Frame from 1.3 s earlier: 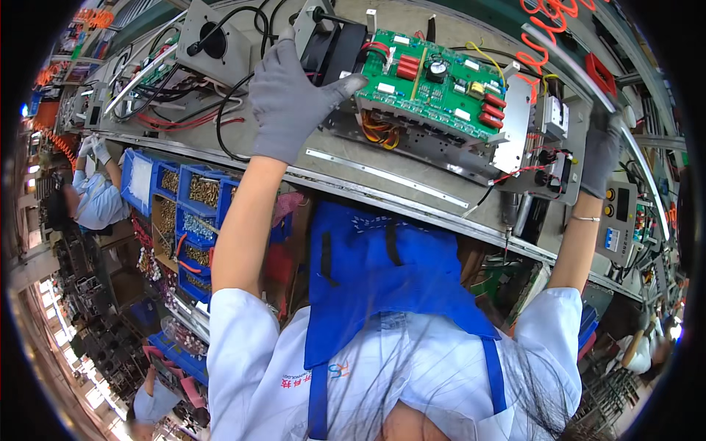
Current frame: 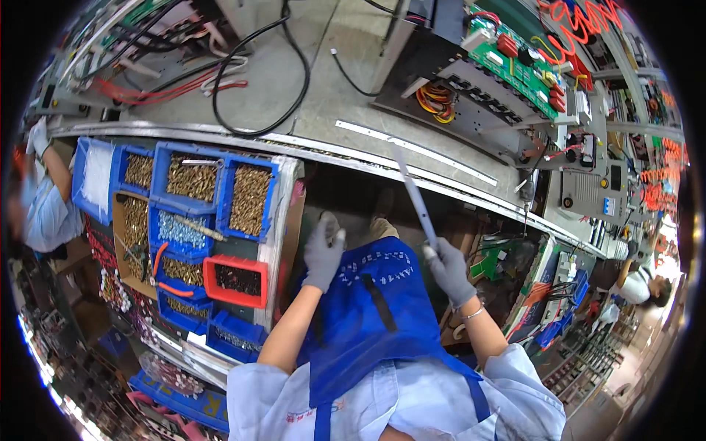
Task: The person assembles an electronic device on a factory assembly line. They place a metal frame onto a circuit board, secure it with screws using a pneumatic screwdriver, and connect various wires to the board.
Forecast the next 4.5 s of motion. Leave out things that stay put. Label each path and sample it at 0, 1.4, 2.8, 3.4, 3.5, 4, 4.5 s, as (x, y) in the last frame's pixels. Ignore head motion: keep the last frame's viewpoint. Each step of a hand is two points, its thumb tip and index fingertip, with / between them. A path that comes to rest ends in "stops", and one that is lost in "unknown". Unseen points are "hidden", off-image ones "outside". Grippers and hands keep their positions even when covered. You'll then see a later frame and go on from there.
metal device chassis with green circuit board: (485, 88) (485, 88) (485, 88) (485, 88) (485, 88) (485, 88) (469, 77)
long silver metal rail: (419, 207) (419, 207) (529, 95) (508, 87) (513, 87) (531, 97) (634, 122)
left hand: (341, 233)/(329, 220) (353, 256)/(348, 251) (449, 38)/(454, 52) (455, 68)/outside (471, 66)/outside (428, 45)/outside outside
right hand: (425, 249)/(427, 248) (427, 239)/(422, 245) (558, 112)/(538, 102) (551, 110)/(534, 96) (554, 109)/(536, 97) (548, 105)/(530, 91) (639, 147)/(635, 129)

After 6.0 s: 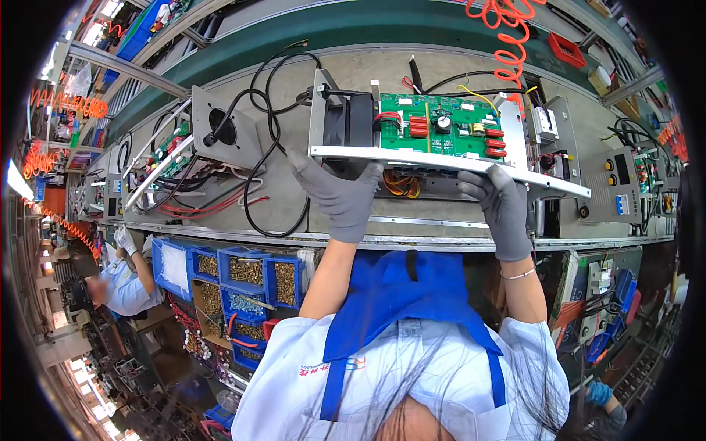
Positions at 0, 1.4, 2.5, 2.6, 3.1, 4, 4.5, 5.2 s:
metal device chassis with green circuit board: (441, 138) (441, 138) (419, 134) (422, 142) (417, 160) (418, 147) (417, 149) (412, 148)
long silver metal rail: (458, 163) (491, 133) (537, 97) (537, 106) (555, 95) (437, 129) (416, 115) (406, 108)
left hand: (385, 162)/(290, 149) (390, 155)/(295, 161) (366, 123)/(291, 118) (365, 135)/(291, 131) (355, 186)/(328, 183) (361, 167)/(369, 161) (369, 174)/(379, 160) (386, 189)/(370, 170)
right hand: (496, 168)/(482, 154) (576, 191)/(560, 166) (582, 151)/(567, 134) (582, 154)/(568, 138) (604, 138)/(594, 114) (458, 125)/(454, 106) (460, 134)/(452, 113) (460, 138)/(454, 114)

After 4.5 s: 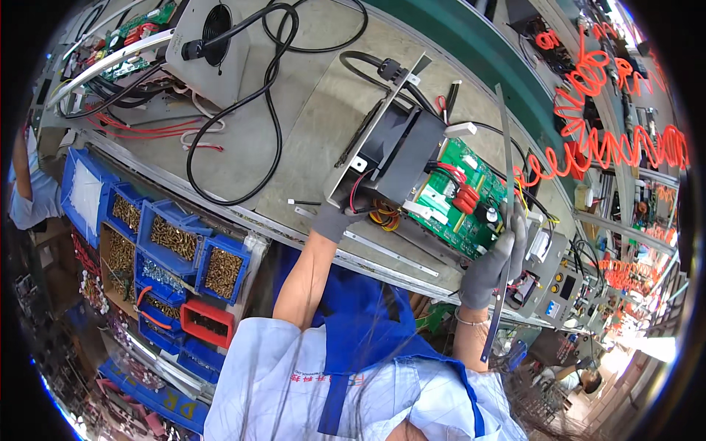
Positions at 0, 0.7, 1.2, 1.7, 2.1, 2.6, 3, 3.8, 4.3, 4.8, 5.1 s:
long silver metal rail: (511, 220) (508, 206) (538, 233) (371, 248) (370, 219) (368, 235) stops
thin metal tool with taped handle: (176, 280) (176, 280) (176, 280) (176, 280) (176, 280) (176, 280) (176, 280) (290, 293) (351, 231) (361, 205) (359, 204)
left hand: (363, 181)/(377, 169) (379, 212)/(367, 179) (362, 227)/(363, 202) (321, 282)/(321, 259) (316, 296)/(319, 280) (197, 302)/(184, 288) (175, 292)/(172, 283) (272, 348)/(285, 339) (362, 245)/(347, 218) (375, 202)/(363, 175) (379, 202)/(368, 179)
right hand: (510, 237)/(516, 214) (509, 242)/(516, 217) (552, 293)/(553, 273) (425, 266)/(414, 259) (414, 244)/(407, 237) (377, 272)/(364, 256) (351, 293)/(343, 277) (298, 324)/(269, 310) (358, 248)/(346, 242) (351, 224)/(350, 216) (355, 219)/(352, 208)

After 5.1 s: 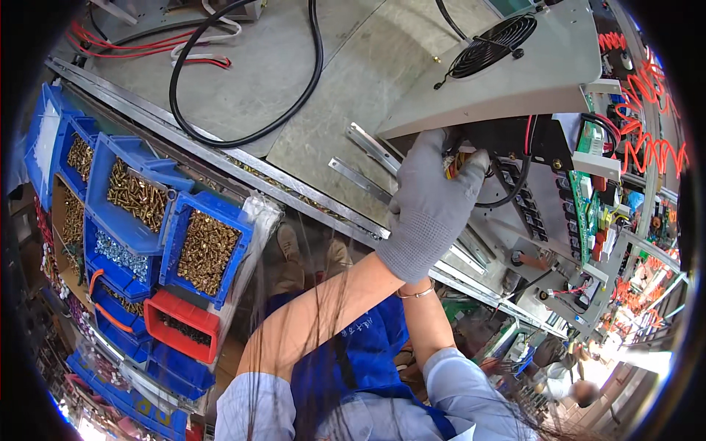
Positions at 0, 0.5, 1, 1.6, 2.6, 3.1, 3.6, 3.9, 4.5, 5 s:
metal device chassis with green circuit board: (552, 182) (552, 182) (552, 182) (552, 182) (511, 165) (516, 160) (489, 157) (489, 174) (541, 183) (541, 183)
thin metal tool with taped handle: (455, 157) hidden hidden hidden (611, 261) (623, 270) (621, 269) (624, 274) (429, 290) hidden
left hand: (483, 159)/(463, 125) (497, 208)/(471, 159) (480, 206)/(473, 148) (466, 141)/(461, 142) (594, 54)/outside (526, 35)/(536, 33) (600, 54)/(580, 23) (614, 53)/outside (432, 266)/(427, 258) (87, 231)/(70, 233)
right hand: (427, 184)/(411, 171) (501, 218)/(441, 179) (508, 192)/(455, 153) (464, 175)/(446, 184) (590, 256)/(580, 250) (597, 265)/(596, 258) (593, 263)/(591, 253) (595, 263)/(590, 256) (463, 328)/(450, 295) (451, 253)/(455, 241)

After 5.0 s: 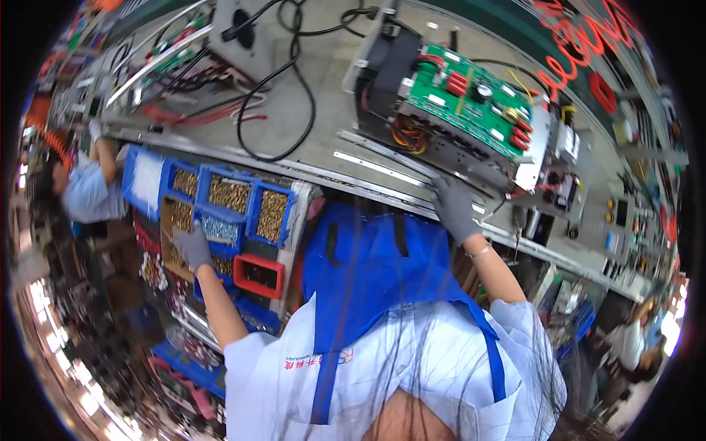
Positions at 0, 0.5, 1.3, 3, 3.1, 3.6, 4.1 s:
long silver metal rail: (408, 180) (410, 174) (555, 174) (489, 119) (483, 112) (459, 116) (459, 116)
left hand: (192, 223)/(178, 227) (371, 176)/(385, 161) (406, 88)/(388, 14) (272, 175)/(256, 157) (243, 197)/(228, 184) (232, 195)/(232, 187) (206, 177)/(216, 179)
right hand: (435, 195)/(436, 185) (418, 183)/(419, 178) (532, 194)/(535, 153) (514, 147)/(492, 138) (512, 144)/(489, 135) (434, 151)/(411, 149) (365, 161)/(356, 154)

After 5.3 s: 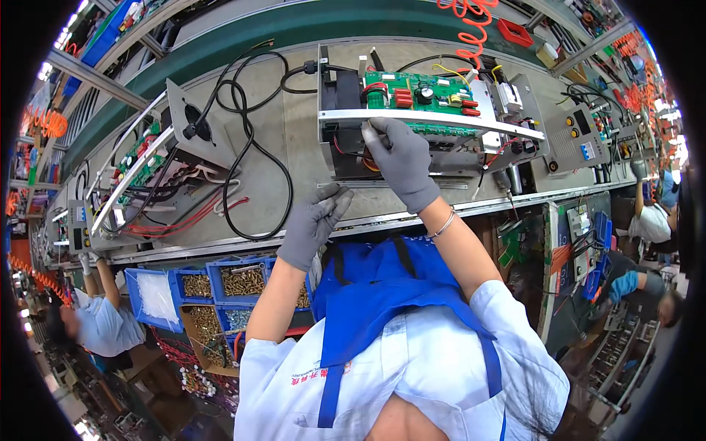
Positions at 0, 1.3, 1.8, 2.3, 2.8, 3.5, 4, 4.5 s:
long silver metal rail: (436, 117) (477, 124) (476, 122) (484, 122) (441, 118) (407, 121) stops
pneumatic screwdriver with orange coiled hose: (512, 179) (512, 179) (512, 179) (512, 179) (491, 181) (597, 138) (562, 121) (535, 138)
left hand: (330, 205)/(339, 186) (509, 169)/(493, 161) (463, 133)/(468, 117) (474, 136)/(484, 112) (475, 137)/(467, 117) (310, 341)/(302, 339) (297, 349)/(295, 344) (278, 325)/(278, 320)
right hand: (365, 133)/(375, 126) (491, 181)/(484, 171) (480, 143)/(485, 136) (482, 139)/(494, 130) (485, 184)/(485, 181) (543, 109)/(541, 100) (597, 117)/(583, 81) (573, 148)/(554, 92)

